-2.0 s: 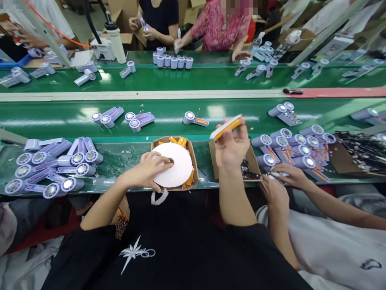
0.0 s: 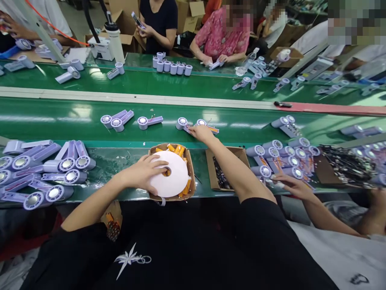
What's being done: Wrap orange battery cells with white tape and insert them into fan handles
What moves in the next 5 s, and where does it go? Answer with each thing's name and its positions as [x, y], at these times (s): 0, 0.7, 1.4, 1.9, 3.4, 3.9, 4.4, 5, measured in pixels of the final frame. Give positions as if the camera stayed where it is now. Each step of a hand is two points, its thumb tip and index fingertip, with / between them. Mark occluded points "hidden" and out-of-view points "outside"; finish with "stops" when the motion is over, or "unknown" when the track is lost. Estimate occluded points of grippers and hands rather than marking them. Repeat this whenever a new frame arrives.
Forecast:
white tape roll: [167, 173] [141, 159] [148, 165] [158, 174] [160, 164] stops
orange battery cell: [191, 131] [227, 132] stops
orange battery cell: hidden hidden [194, 181] [197, 168] [211, 166] [206, 175] [214, 176] [217, 172]
lavender handheld fan body: [186, 126] [237, 128] stops
left hand: [159, 187]/[169, 168] [145, 181]/[140, 165] [146, 184]/[146, 169] [151, 187]/[160, 178] unknown
right hand: [188, 133]/[186, 129] [153, 216]/[159, 222] [199, 176]/[199, 174] [199, 169]/[197, 164] [205, 168]/[204, 159] [203, 174]/[203, 168] [209, 175]/[208, 169] [210, 172]/[208, 165]

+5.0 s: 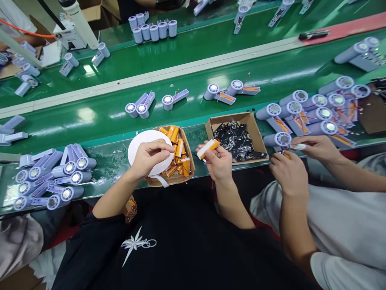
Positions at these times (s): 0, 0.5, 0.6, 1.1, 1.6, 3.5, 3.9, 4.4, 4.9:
white tape roll: [150, 151] [150, 151] [150, 151] [150, 151] [150, 151] [124, 150] [132, 155] [139, 158] [138, 157]
orange battery cell: [208, 149] [220, 148] [225, 148] [241, 121] [196, 94] [223, 94] stops
orange battery cell: hidden hidden hidden hidden hidden hidden [179, 142] [175, 155] [172, 156]
lavender handheld fan body: [174, 99] [180, 96] [179, 96] [182, 104] [188, 105] [214, 91] stops
left hand: [173, 153]/[173, 153] [182, 106]/[177, 113] [182, 102]/[177, 101] [179, 109]/[180, 107] [189, 100]/[187, 103] [135, 171]/[121, 155] [136, 174]/[130, 159] [138, 175]/[141, 162] [135, 174]/[143, 165]
right hand: [204, 150]/[203, 143] [212, 150]/[210, 140] [215, 151]/[215, 139] [227, 131]/[238, 116] [195, 102]/[192, 93] [165, 177]/[161, 177] [173, 147]/[175, 140] [162, 168]/[170, 151] [165, 167]/[168, 161]

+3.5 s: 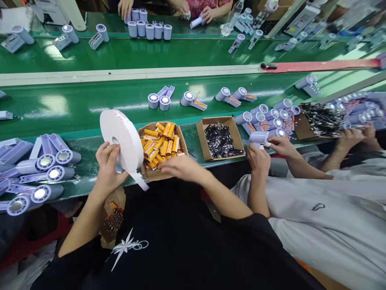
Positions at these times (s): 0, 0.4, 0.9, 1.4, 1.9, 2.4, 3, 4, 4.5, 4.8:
white tape roll: [121, 141] [130, 147] [139, 150] [140, 148] [157, 152] [157, 156] stops
orange battery cell: hidden [179, 136] [180, 146] [177, 147] [255, 99] [237, 138] [211, 142] [201, 140] [184, 107] [154, 102]
lavender handheld fan body: [166, 99] [166, 99] [166, 99] [166, 99] [166, 99] [185, 92] [188, 97] [156, 106] [141, 110] [145, 113]
lavender handheld fan body: [157, 97] [157, 97] [157, 97] [157, 97] [157, 97] [178, 89] [174, 91] [109, 139] [101, 143] [96, 146]
left hand: [130, 165]/[120, 145] [131, 168]/[131, 150] [135, 169]/[143, 153] [133, 167]/[147, 156] [156, 181]/[163, 155] [189, 109]/[185, 94] [178, 112]/[181, 92] [111, 152]/[111, 143] [135, 118]/[140, 117] [142, 118]/[145, 117]
right hand: [163, 171]/[158, 170] [174, 141]/[174, 134] [169, 158]/[174, 142] [171, 157]/[171, 152] [247, 101]/[251, 99] [232, 138]/[246, 136] [205, 143]/[216, 135] [197, 141]/[208, 134] [177, 116]/[185, 100] [151, 107]/[152, 99]

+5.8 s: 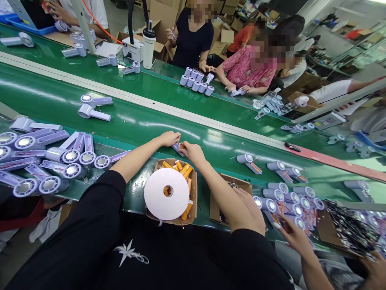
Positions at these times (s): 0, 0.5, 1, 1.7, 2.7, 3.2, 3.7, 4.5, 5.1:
white tape roll: [167, 193] [167, 193] [167, 193] [167, 193] [167, 193] [168, 180] [142, 159] [154, 175] [156, 173]
orange battery cell: [182, 147] [182, 146] [188, 149] [194, 150] [201, 150] [244, 184] stops
lavender handheld fan body: [176, 146] [178, 145] [183, 146] [187, 147] [198, 142] [237, 178] stops
left hand: [178, 140]/[178, 141] [183, 140]/[181, 140] [187, 144]/[185, 140] [192, 145]/[190, 142] [196, 143]/[196, 136] [151, 200]/[167, 185] [142, 186]/[143, 166] [141, 192]/[155, 182] [149, 196]/[163, 185]
right hand: [179, 151]/[179, 146] [180, 145]/[181, 143] [190, 143]/[187, 146] [191, 152]/[188, 147] [195, 152]/[192, 148] [194, 206]/[191, 198] [173, 205]/[169, 199] [195, 195]/[188, 177] [194, 190]/[190, 179]

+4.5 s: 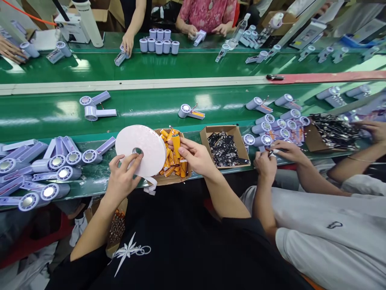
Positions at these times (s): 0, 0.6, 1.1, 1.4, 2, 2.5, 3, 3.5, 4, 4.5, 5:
white tape roll: [141, 151] [141, 148] [157, 158] [156, 159] [156, 159] [156, 159] [156, 159] [156, 159] [152, 155] [132, 145] [133, 148]
orange battery cell: [177, 146] [180, 141] [211, 130] [221, 156] [186, 116] [168, 115] [163, 120] [162, 119] [214, 107] stops
lavender handheld fan body: [97, 152] [97, 152] [97, 152] [102, 150] [152, 120] [155, 122] [156, 120] [160, 115] [209, 103] stops
left hand: [136, 170]/[142, 155] [143, 170]/[148, 154] [150, 174]/[151, 153] [104, 157]/[105, 154] [150, 122]/[153, 121] [151, 125]/[153, 124] [158, 118]/[159, 119] [161, 115]/[162, 112] [149, 179]/[155, 154] [140, 164]/[132, 147] [136, 167]/[134, 151]
right hand: [176, 149]/[169, 138] [173, 144]/[171, 139] [215, 130]/[214, 124] [221, 158]/[227, 149] [185, 118]/[191, 112] [167, 118]/[166, 112] [165, 124]/[163, 119] [166, 124]/[165, 123] [186, 125]/[187, 129] [158, 177]/[158, 175] [168, 128]/[164, 130]

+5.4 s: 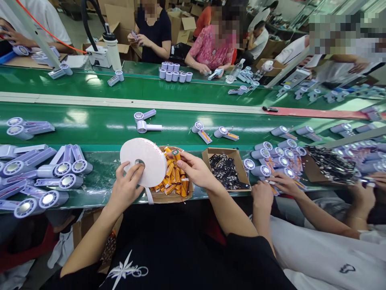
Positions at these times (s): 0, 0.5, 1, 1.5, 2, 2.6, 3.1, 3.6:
white tape roll: [143, 162] [144, 161] [163, 183] [163, 167] stops
orange battery cell: [177, 157] [175, 162] [205, 144] [210, 152] [211, 152] [187, 128] [180, 133] [177, 135]
lavender handheld fan body: [148, 126] [148, 126] [148, 126] [159, 126] [167, 131] [170, 133] [174, 135] [174, 132]
left hand: [138, 182]/[146, 167] [136, 181]/[149, 164] [164, 201]/[167, 182] [161, 125]/[159, 122] [163, 136]/[163, 137] [172, 129]/[170, 133] [175, 129]/[173, 133] [177, 127]/[176, 130]
right hand: [175, 162]/[166, 154] [173, 168]/[170, 151] [204, 143]/[206, 137] [209, 156]/[215, 146] [207, 156]/[211, 145] [183, 132]/[183, 123] [180, 137]/[177, 131] [177, 141]/[175, 137]

